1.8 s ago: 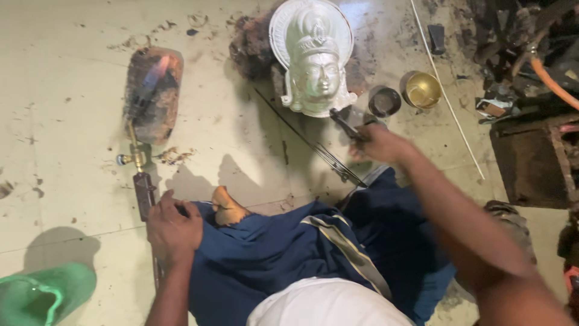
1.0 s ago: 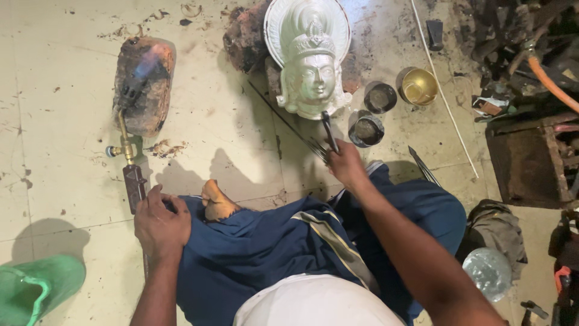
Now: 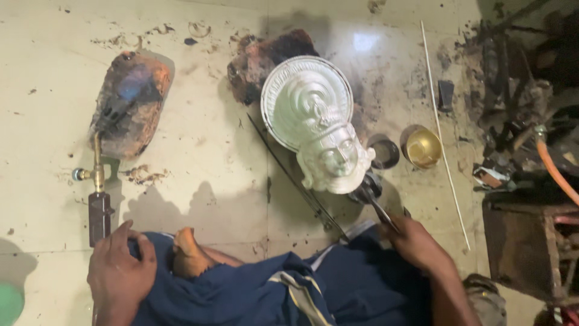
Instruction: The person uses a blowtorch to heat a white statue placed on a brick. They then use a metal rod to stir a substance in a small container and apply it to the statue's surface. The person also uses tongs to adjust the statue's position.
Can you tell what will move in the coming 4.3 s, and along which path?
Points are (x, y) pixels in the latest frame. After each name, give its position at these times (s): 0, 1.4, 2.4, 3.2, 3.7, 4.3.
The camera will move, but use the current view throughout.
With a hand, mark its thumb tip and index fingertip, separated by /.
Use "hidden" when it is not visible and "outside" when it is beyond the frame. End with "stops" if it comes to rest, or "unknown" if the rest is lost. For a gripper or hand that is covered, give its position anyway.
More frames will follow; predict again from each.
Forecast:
black pincer tongs: (380, 210) (430, 205) stops
left hand: (142, 237)/(129, 222) (142, 238)/(133, 225) (142, 242)/(132, 229) (150, 236)/(137, 224) (151, 237)/(140, 225) (150, 241)/(141, 228)
right hand: (384, 230)/(384, 229) (451, 254)/(455, 246) (435, 265)/(441, 259) (453, 267)/(452, 262) (447, 263)/(447, 253) (445, 267)/(444, 262)

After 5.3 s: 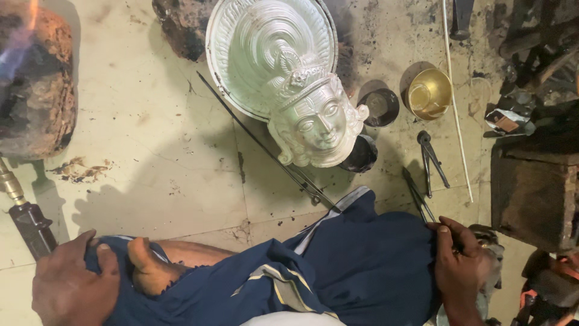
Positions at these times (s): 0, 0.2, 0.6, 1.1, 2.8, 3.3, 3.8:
right hand: (443, 226)/(442, 219) (443, 227)/(440, 219) (444, 226)/(442, 219) (444, 225)/(442, 219) (422, 236)/(424, 227) unknown

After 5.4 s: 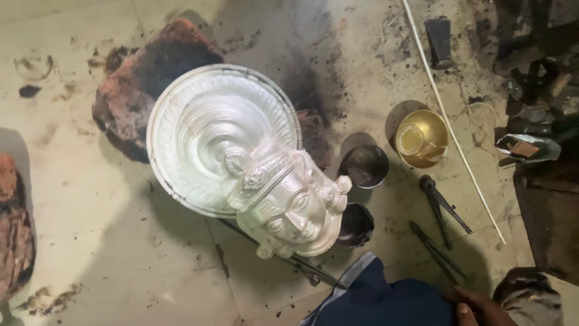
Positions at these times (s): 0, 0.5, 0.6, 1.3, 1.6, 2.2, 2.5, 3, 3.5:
right hand: (463, 301)/(461, 290) (456, 301)/(455, 287) (457, 301)/(456, 288) (463, 299)/(460, 284) (471, 305)/(469, 288) (462, 314)/(465, 302) (461, 303)/(465, 290) (459, 267)/(458, 256) (457, 282)/(457, 272)

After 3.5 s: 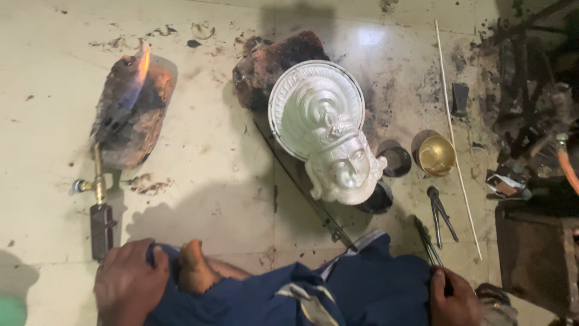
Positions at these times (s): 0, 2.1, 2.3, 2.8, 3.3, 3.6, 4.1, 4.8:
right hand: (438, 273)/(439, 269) (390, 309)/(387, 286) (387, 312)/(384, 289) (360, 313)/(352, 298) (359, 305)/(348, 291) (358, 303)/(346, 292) (359, 303)/(348, 291) (367, 286)/(369, 272)

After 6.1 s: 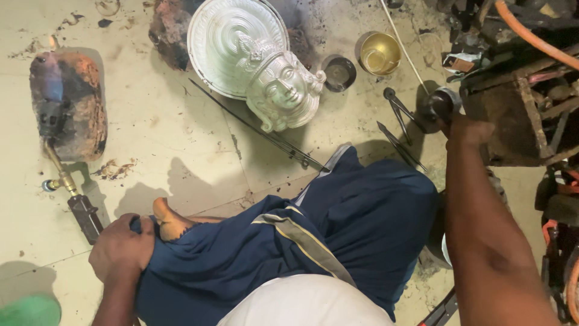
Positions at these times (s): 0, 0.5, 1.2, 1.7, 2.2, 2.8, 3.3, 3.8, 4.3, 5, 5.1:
small dark metal cup with shiny rim: (443, 104) (455, 101) (453, 88) (453, 87) (448, 85) stops
long steel tweezers: (303, 157) (303, 157) (303, 157) (303, 157) (303, 157) (303, 157) (269, 144) (275, 146) (294, 161) (388, 135) (387, 134)
left hand: (145, 219)/(134, 218) (145, 219)/(135, 218) (146, 219)/(134, 218) (146, 218)/(134, 218) (145, 218)/(135, 218) (145, 217)/(136, 221) (146, 217)/(136, 223) (145, 218)/(135, 223) (145, 219)/(136, 222) (146, 226)/(134, 229) (145, 229)/(132, 230)
right hand: (437, 123)/(456, 125) (440, 116)/(463, 124) (446, 95)/(460, 105) (444, 102)/(466, 108) (428, 98)/(428, 100) (303, 145)/(307, 147) (291, 155)/(293, 153) (303, 162)/(300, 152) (318, 172)/(316, 163) (405, 154)/(406, 145) (403, 153)/(404, 145)

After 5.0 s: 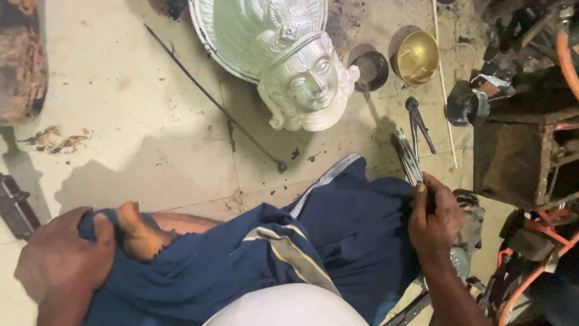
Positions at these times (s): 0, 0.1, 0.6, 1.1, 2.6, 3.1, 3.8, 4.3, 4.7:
long steel tweezers: (409, 159) (407, 155) (409, 154) (429, 166) (359, 169) stops
right hand: (422, 184)/(425, 175) (420, 183)/(423, 174) (417, 183)/(421, 175) (420, 185)/(424, 180) (369, 151)/(374, 143) stops

